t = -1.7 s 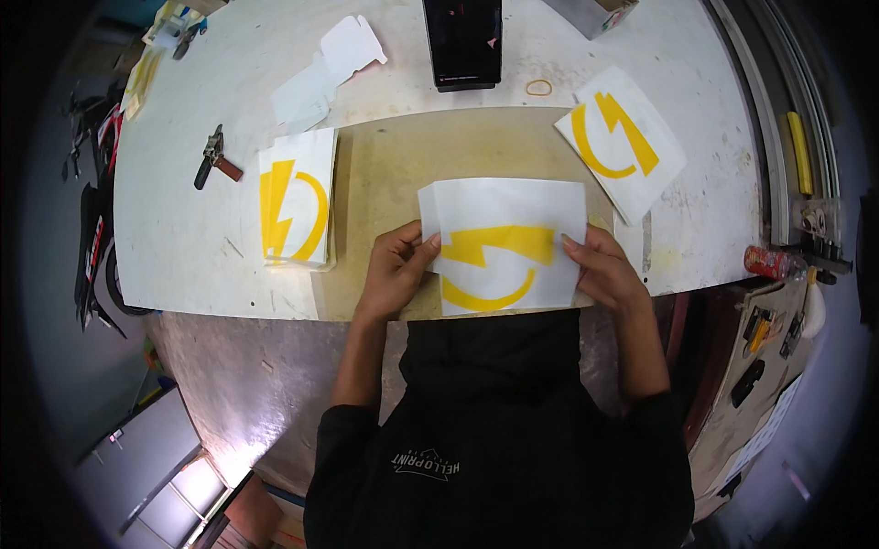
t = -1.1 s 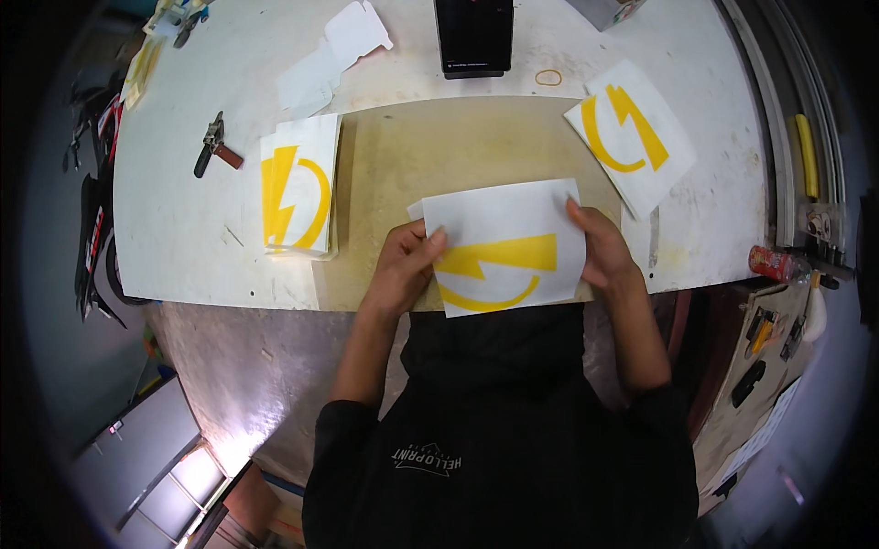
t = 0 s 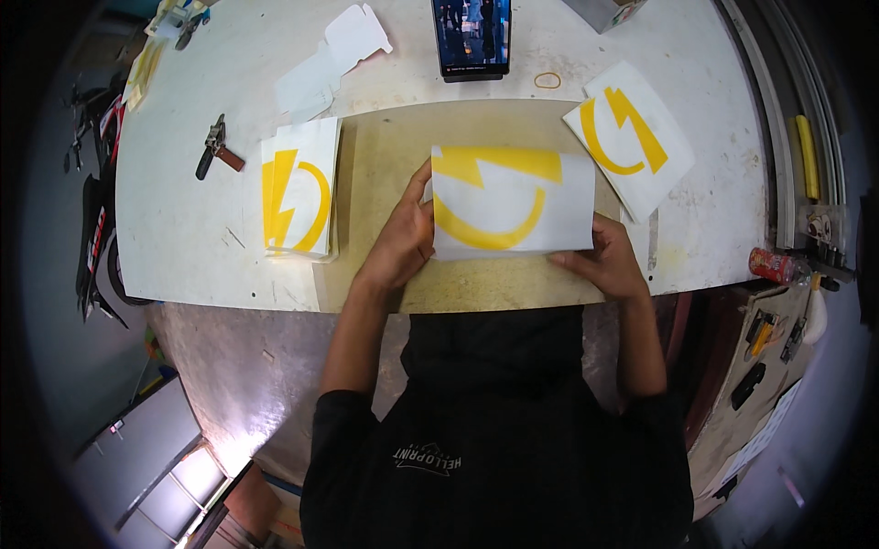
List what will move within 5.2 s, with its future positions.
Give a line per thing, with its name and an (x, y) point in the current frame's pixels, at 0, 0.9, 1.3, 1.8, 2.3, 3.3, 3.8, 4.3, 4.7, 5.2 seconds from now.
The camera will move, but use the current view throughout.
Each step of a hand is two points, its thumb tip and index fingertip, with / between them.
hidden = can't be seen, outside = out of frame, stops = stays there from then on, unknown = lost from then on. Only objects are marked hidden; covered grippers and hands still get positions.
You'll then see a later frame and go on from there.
left hand: (439, 218)/(444, 162) (473, 265)/(494, 243) (477, 285)/(483, 263) (480, 282)/(486, 255) (485, 288)/(490, 254) (449, 281)/(444, 256) (450, 257)/(444, 249) (472, 259)/(472, 227) (485, 266)/(476, 233) (492, 266)/(457, 202)
right hand: (552, 260)/(551, 219) (533, 261)/(530, 241) (536, 277)/(535, 261) (527, 275)/(521, 250) (521, 293)/(523, 269) (515, 295)/(519, 265) (615, 196)/(575, 143) (577, 182)/(613, 158) (480, 208)/(465, 175) (472, 208)/(458, 157)

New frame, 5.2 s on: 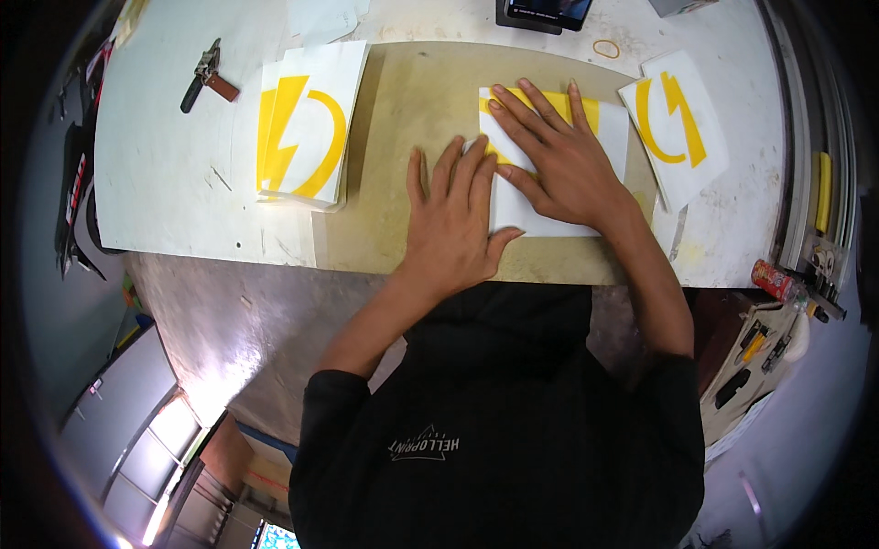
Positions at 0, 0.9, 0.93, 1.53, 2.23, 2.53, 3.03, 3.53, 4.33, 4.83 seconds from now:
white paper bag with yellow lightning logo: (552, 161) (547, 157) (547, 159) (540, 167) stops
left hand: (516, 232)/(490, 157) (493, 239)/(473, 101) (493, 241)/(472, 102) (507, 217)/(519, 170) (496, 236)/(506, 196) (496, 236)/(502, 198) unknown
right hand: (504, 165)/(495, 107) (494, 254)/(504, 195) (503, 258)/(515, 200) (582, 215)/(573, 174) (550, 247)/(556, 205) (547, 250)/(558, 204) (546, 248)/(558, 203) (546, 247)/(559, 202) (569, 245)/(587, 205) (554, 140)/(553, 126)

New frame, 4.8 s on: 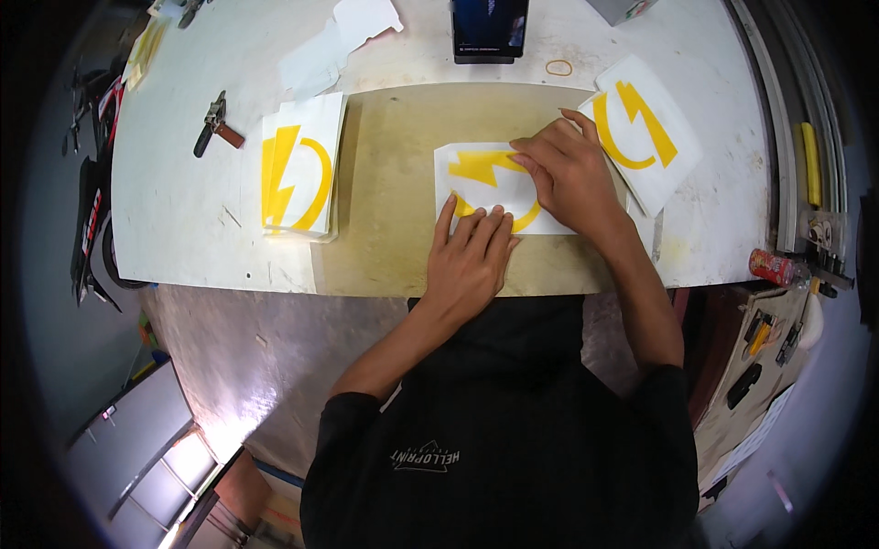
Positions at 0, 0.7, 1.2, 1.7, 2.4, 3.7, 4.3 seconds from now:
white paper bag with yellow lightning logo: (508, 188) (508, 193) (514, 188) (514, 183) (511, 188) (515, 222) (515, 215)
translucent yellow plastic scraper: hidden hidden (613, 249) (524, 218) (566, 157) (512, 306) (611, 250)
left hand: (512, 248)/(507, 214) (507, 235)/(481, 165) (507, 226)/(474, 156) (510, 219)/(471, 151) (514, 232)/(467, 168) (508, 257)/(507, 207) (513, 294)/(527, 254)
right hand: (520, 162)/(517, 149) (521, 209)/(539, 156) (606, 269)/(627, 273) (550, 253)/(554, 241) (586, 185)/(593, 167) (546, 318)/(538, 302) (629, 268)/(637, 249)

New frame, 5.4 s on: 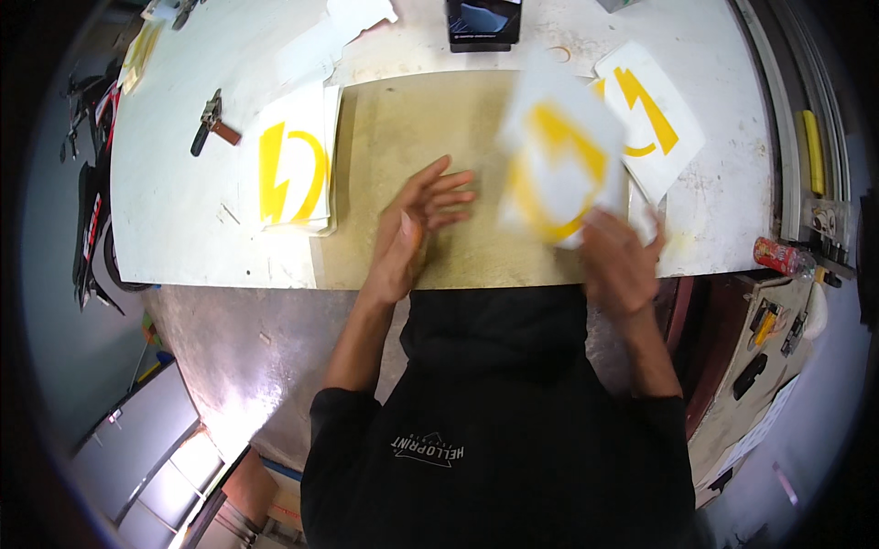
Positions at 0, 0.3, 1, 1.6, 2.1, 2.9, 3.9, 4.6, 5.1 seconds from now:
white paper bag with yellow lightning logo: (560, 158) (643, 120) stops
white paper bag with yellow lightning logo: (294, 159) (509, 235) (510, 221) (509, 237) (520, 208) (517, 194) (506, 169) (507, 189) (509, 191)
left hand: (425, 208)/(443, 179) (449, 223)/(467, 214) (445, 212)/(461, 213) (436, 227)/(419, 201) (448, 197)/(475, 166) (474, 245)/(474, 217) (487, 239)/(502, 218) (444, 274)/(444, 242) (449, 260)/(443, 242)
right hand: (593, 243)/(589, 231) (565, 235)/(578, 217) (582, 232)/(563, 220) (576, 211)/(542, 198) (602, 213)/(560, 180) (559, 239)/(557, 223) (549, 245)/(554, 225) (503, 265)/(508, 241) (560, 273)/(572, 260)

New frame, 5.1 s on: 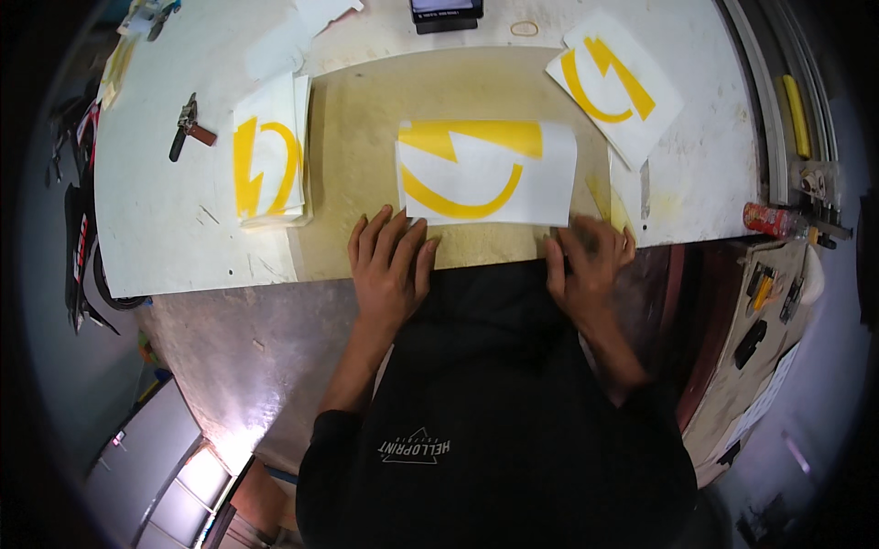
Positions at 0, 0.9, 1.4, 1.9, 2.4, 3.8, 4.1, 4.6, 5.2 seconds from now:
white paper bag with yellow lightning logo: (486, 172) (492, 174) (482, 153) (483, 150) (483, 154) (475, 180) stops
left hand: (429, 245)/(422, 227) (432, 224)/(422, 220) (439, 221)/(437, 186) (445, 218)/(433, 163) (437, 225)/(417, 96) (448, 237)/(450, 220) (447, 239)/(449, 221) (445, 237)/(448, 221) (460, 224)/(464, 200)
right hand: (545, 250)/(556, 235) (573, 237)/(591, 202) (578, 113)/(594, 88) (456, 173)/(442, 132) (445, 169)/(443, 105) (525, 238)/(521, 218) (525, 238)/(521, 218) (525, 238)/(523, 220) (503, 228)/(501, 208)

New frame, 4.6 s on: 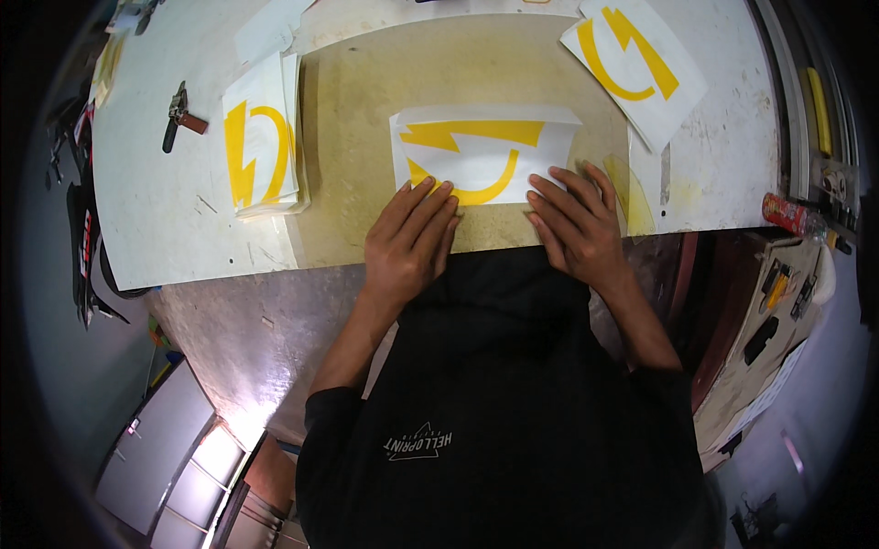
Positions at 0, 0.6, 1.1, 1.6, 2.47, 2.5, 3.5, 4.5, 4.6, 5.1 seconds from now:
white paper bag with yellow lightning logo: (482, 156) (482, 156) (481, 158) (484, 155) (474, 154) (474, 154) (484, 151) (501, 146) stops
translucent yellow plastic scraper: (630, 196) (630, 196) (630, 196) (630, 196) (630, 196) (630, 196) (455, 125) (492, 127) (481, 109) (487, 237)
left hand: (451, 218)/(453, 201) (467, 203)/(471, 179) (419, 202)/(422, 178) (419, 204)/(422, 178) (460, 185)/(447, 128) (460, 186)/(445, 127) (462, 186)/(431, 116) (476, 141)/(466, 102) (459, 90)/(478, 75) (478, 161)/(489, 110)
right hand: (536, 218)/(534, 199) (512, 207)/(510, 187) (504, 206)/(499, 185) (564, 200)/(562, 181) (483, 108)/(487, 98) (476, 117)/(479, 101) (479, 145)/(479, 113) (541, 147)/(528, 126) (516, 146)/(494, 124) (536, 258)/(516, 241)

